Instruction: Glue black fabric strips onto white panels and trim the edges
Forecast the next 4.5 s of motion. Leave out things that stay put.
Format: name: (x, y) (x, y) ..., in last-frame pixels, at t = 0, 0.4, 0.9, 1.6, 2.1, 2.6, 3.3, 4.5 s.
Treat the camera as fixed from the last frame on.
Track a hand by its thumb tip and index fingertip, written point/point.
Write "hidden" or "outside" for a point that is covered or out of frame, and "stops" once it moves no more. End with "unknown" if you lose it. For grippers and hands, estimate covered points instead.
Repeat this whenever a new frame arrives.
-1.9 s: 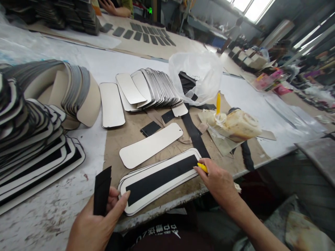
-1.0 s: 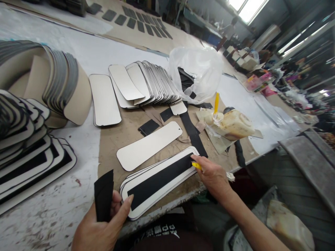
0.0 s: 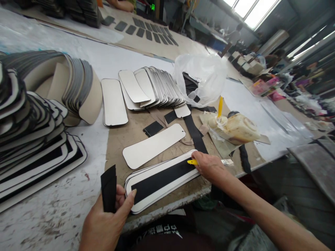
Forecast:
yellow-handled glue brush: (195, 162) (193, 174) (208, 166) (208, 165) (215, 165) (212, 163) (206, 161) (191, 179)
black fabric strip: (162, 179) (160, 179) (166, 178) (167, 177) (170, 175) (169, 177) (165, 178) (166, 177)
right hand: (197, 160)/(196, 160) (194, 173)/(193, 170) (200, 165)/(198, 160) (200, 166)/(204, 168) (203, 165)/(208, 168) (203, 161)/(203, 161) (197, 159)/(202, 163) (184, 175)/(188, 178)

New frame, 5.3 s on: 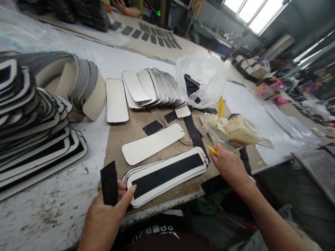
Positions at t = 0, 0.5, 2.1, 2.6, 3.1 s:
yellow-handled glue brush: (215, 151) (247, 124) (238, 110) (243, 110) (226, 126)
bundle of black fabric strips: (109, 183) (89, 163) hidden hidden (114, 143)
left hand: (135, 184)/(125, 187) (120, 167)/(111, 170) unknown
right hand: (210, 152)/(214, 155) (232, 121)/(234, 128) (233, 107)/(231, 112) (239, 109)/(237, 111) (231, 120)/(226, 124)

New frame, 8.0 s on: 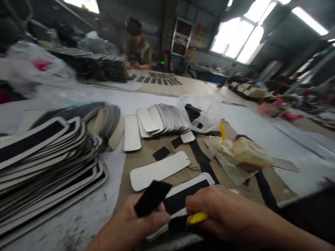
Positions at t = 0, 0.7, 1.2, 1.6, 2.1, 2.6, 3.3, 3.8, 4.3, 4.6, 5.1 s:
yellow-handled glue brush: (199, 218) (147, 167) (145, 170) (145, 169) (184, 154) (182, 154) (180, 155) (191, 149) (206, 160) (220, 170) (227, 185)
bundle of black fabric strips: hidden (119, 174) (119, 173) (124, 173) (122, 174) (123, 173) (124, 174) (124, 173) (110, 174) (102, 192) (121, 200)
black fabric strip: (178, 224) (158, 178) (159, 177) (163, 178) (159, 171) (157, 170) (157, 171) (159, 169) (163, 165) (172, 183) (176, 199)
white rounded panel: (159, 169) (159, 170) (159, 168) (162, 168) (160, 173) (157, 172) (156, 173) (159, 170) (165, 166) (174, 184) (176, 200)
right hand: (196, 216)/(197, 220) (142, 176)/(150, 176) (142, 176)/(147, 178) (141, 176)/(146, 178) (179, 161)/(184, 163) (178, 160)/(183, 159) (177, 160)/(183, 159) (185, 149)/(190, 157) unknown

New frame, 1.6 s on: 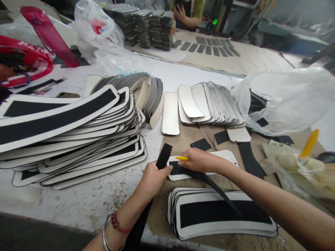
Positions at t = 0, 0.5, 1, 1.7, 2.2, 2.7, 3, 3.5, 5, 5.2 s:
yellow-handled glue brush: (184, 158) (238, 158) (230, 155) (226, 154) (247, 154) (285, 185) (334, 226) (331, 247) (281, 214) (275, 210)
bundle of black fabric strips: (164, 155) (161, 156) (163, 156) (163, 156) (164, 156) (155, 158) (149, 178) (165, 193) (172, 184) (170, 186)
black fabric strip: (205, 178) (200, 167) (197, 164) (196, 164) (202, 164) (219, 173) (229, 201) (229, 219) (219, 207) (217, 206)
white rounded panel: (205, 166) (199, 167) (196, 165) (195, 165) (201, 165) (218, 172) (230, 201) (228, 220) (220, 209) (219, 209)
left hand: (174, 166)/(169, 170) (172, 166)/(165, 171) (175, 165)/(163, 174) (175, 165)/(164, 172) (176, 165)/(163, 178) (171, 170)/(162, 174) (169, 193)/(160, 193) (188, 210)/(173, 213) (187, 201)/(174, 203) (187, 203)/(175, 205)
right hand: (179, 164)/(183, 168) (228, 164)/(232, 168) (223, 160)/(228, 160) (221, 159)/(227, 160) (239, 151)/(240, 161) unknown

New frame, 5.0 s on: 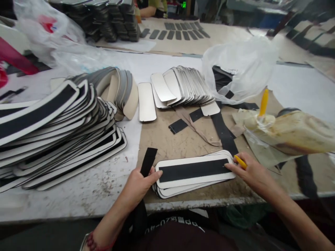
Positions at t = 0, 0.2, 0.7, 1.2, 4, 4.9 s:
yellow-handled glue brush: (241, 162) (238, 161) (243, 162) (235, 162) (172, 187) (196, 111)
bundle of black fabric strips: (149, 161) (146, 162) (147, 162) (148, 162) hidden (146, 155)
black fabric strip: (194, 170) (193, 168) (187, 165) (184, 167) (198, 170) (198, 170)
white rounded panel: (195, 172) (194, 170) (188, 166) (184, 169) (199, 169) (199, 169)
stack of plain white panels: (122, 91) (122, 91) (122, 91) (122, 91) (135, 151) (156, 126)
right hand: (226, 164)/(234, 164) (225, 164)/(233, 164) (229, 161)/(234, 163) (224, 161)/(231, 166) (158, 155)/(147, 149) (184, 138)/(184, 127)

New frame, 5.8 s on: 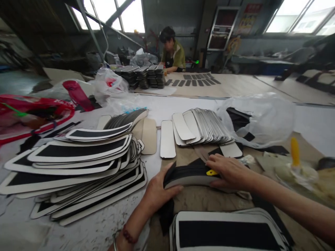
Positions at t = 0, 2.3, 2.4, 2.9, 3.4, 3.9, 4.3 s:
yellow-handled glue brush: (213, 172) (330, 165) (330, 174) (271, 179) (205, 185) (231, 184) (258, 186)
bundle of black fabric strips: (167, 183) hidden hidden (162, 173) (157, 178) stops
stack of plain white panels: (193, 175) (207, 176) (207, 176) (204, 183) (198, 187) stops
right hand: (215, 181)/(211, 171) (317, 167)/(313, 167) (323, 172)/(318, 174) unknown

